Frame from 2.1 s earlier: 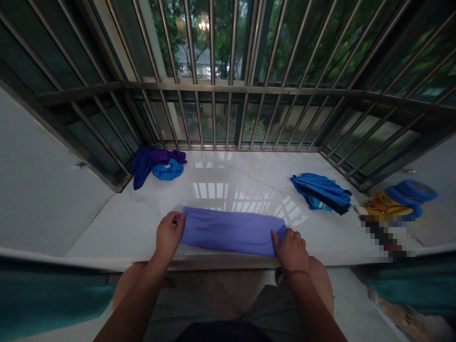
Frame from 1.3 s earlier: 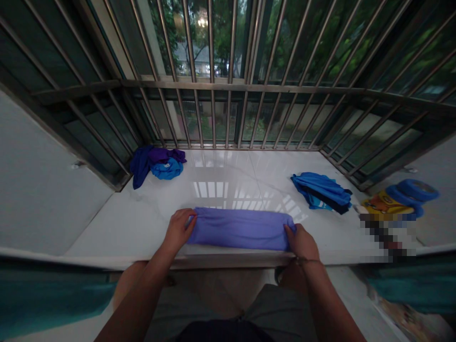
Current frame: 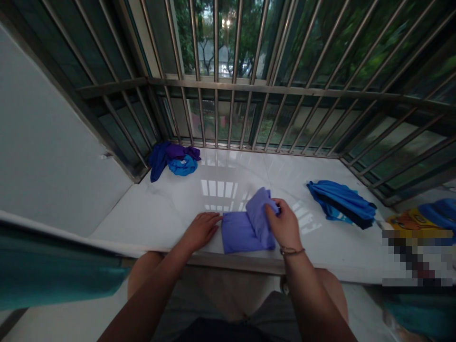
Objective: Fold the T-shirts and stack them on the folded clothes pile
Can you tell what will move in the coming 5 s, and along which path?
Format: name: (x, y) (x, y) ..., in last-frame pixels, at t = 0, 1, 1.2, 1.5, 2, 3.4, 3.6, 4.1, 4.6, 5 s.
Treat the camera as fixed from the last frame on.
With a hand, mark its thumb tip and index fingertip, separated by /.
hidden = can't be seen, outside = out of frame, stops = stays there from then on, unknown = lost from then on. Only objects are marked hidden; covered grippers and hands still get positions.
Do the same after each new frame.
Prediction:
lavender T-shirt: (249, 228) (246, 230) (245, 230) (243, 232) (242, 231) (347, 190) stops
blue T-shirt with white logos: (183, 166) (183, 166) (183, 166) (183, 166) (183, 166) (183, 166) (183, 166) (183, 166) (184, 166) (203, 202)
left hand: (216, 226)/(223, 219) (217, 229)/(223, 224) (217, 228)/(223, 224) (217, 229)/(219, 222) (216, 225)/(217, 222) (213, 224)/(217, 222) (213, 225)/(216, 223) (183, 181)/(178, 173) (178, 171)/(177, 174) (214, 228)/(219, 229)
right hand: (265, 205)/(265, 203) (232, 231)/(234, 218) (237, 243)/(237, 226) (256, 240)/(252, 233) (261, 230)/(261, 230) unknown

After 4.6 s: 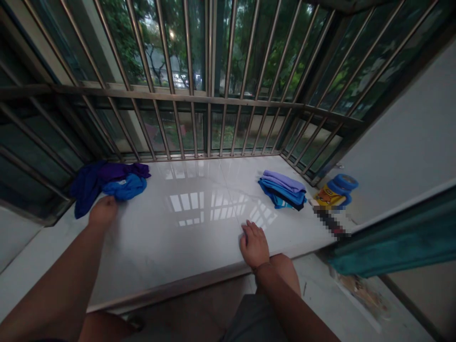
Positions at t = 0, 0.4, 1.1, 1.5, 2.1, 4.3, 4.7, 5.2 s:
blue T-shirt with white logos: (125, 187) (151, 226) (165, 253) (192, 281) (176, 302) (167, 258) (188, 182) (195, 188)
left hand: (116, 195)/(117, 198) (169, 252)/(176, 250) (154, 285)/(161, 270) (135, 312)/(142, 301) (26, 283)/(17, 288) unknown
right hand: (245, 237)/(242, 227) (245, 236)/(242, 227) (200, 269)/(191, 266) (243, 253)/(241, 251) (276, 215)/(278, 225) (266, 175)/(267, 176) (213, 194)/(212, 181) (225, 215)/(224, 208)

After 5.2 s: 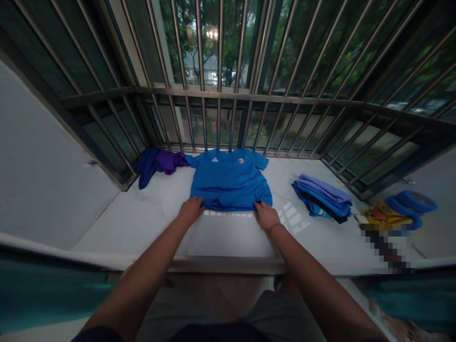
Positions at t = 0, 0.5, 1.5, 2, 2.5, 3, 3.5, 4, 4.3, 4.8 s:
blue T-shirt with white logos: (229, 181) (235, 238) (236, 223) (235, 223) (235, 224) (235, 225) (234, 227) (233, 226) (232, 226) (238, 226)
left hand: (203, 206)/(202, 200) (167, 311)/(181, 280) (199, 246)/(198, 229) (183, 217)/(182, 215) (184, 218)/(182, 215) (185, 218)/(182, 215) (185, 217)/(183, 215) (196, 208)/(188, 210) (191, 201)/(189, 203) (201, 225)/(204, 215)
right hand: (255, 211)/(254, 204) (275, 290)/(271, 288) (259, 237)/(257, 228) (283, 206)/(287, 206) unknown

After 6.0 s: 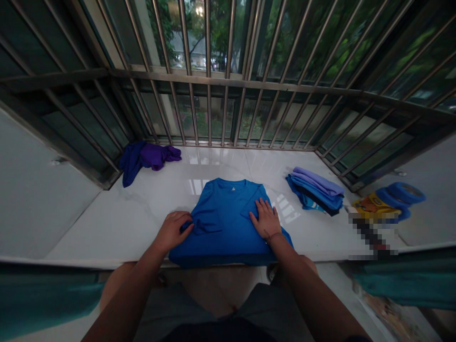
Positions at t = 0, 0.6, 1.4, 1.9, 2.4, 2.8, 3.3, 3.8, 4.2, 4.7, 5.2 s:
left hand: (192, 223)/(192, 223) (194, 222)/(192, 224) (194, 215)/(199, 213) (207, 208)/(207, 204) (212, 216)/(207, 198) (207, 227)/(206, 226) (208, 225)/(208, 220) (216, 200)/(214, 189) (210, 189)/(207, 182) (212, 176)/(211, 177) (205, 177)/(205, 177)

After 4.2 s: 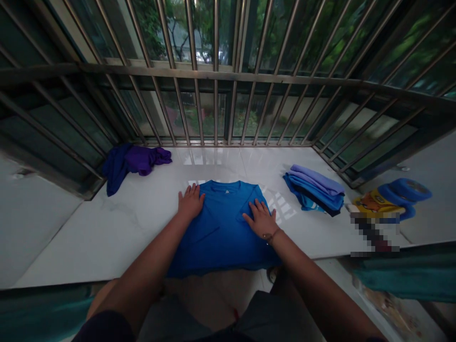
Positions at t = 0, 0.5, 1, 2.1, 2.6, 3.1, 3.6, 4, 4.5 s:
blue T-shirt with white logos: (224, 227) (229, 227) (223, 225) (223, 236) (223, 232) (221, 213) (222, 215) (228, 226) (227, 227)
left hand: (203, 194)/(200, 186) (205, 180)/(204, 180) (195, 182)/(196, 182) (188, 196)/(187, 198) (191, 189)/(188, 188) (179, 202)/(181, 201) (171, 239)/(173, 234) (152, 252)/(156, 252) (187, 234)/(189, 234)
right hand: (246, 211)/(249, 204) (253, 183)/(253, 183) (262, 184)/(261, 187) (261, 198)/(261, 198) (252, 192)/(252, 191) (261, 205)/(258, 204) (261, 242)/(257, 236) (281, 256)/(280, 257) (270, 225)/(263, 223)

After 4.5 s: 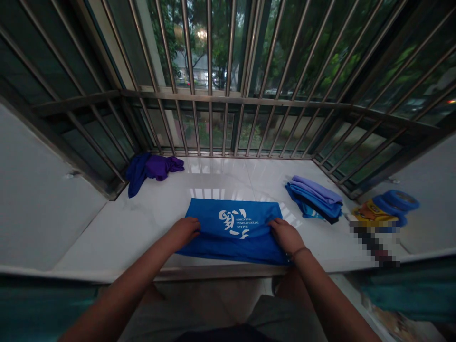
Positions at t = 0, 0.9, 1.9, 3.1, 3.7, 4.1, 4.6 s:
left hand: (197, 234)/(199, 235) (185, 237)/(190, 232) (184, 239)/(189, 232) (188, 244)/(190, 241) (186, 231)/(191, 227) (183, 242)/(189, 237) (182, 267)/(185, 254)
right hand: (274, 229)/(267, 228) (275, 246)/(268, 241) (277, 253)/(273, 246) (281, 244)/(276, 241) (281, 240)/(276, 238) (282, 245)/(276, 242) (279, 270)/(273, 250)

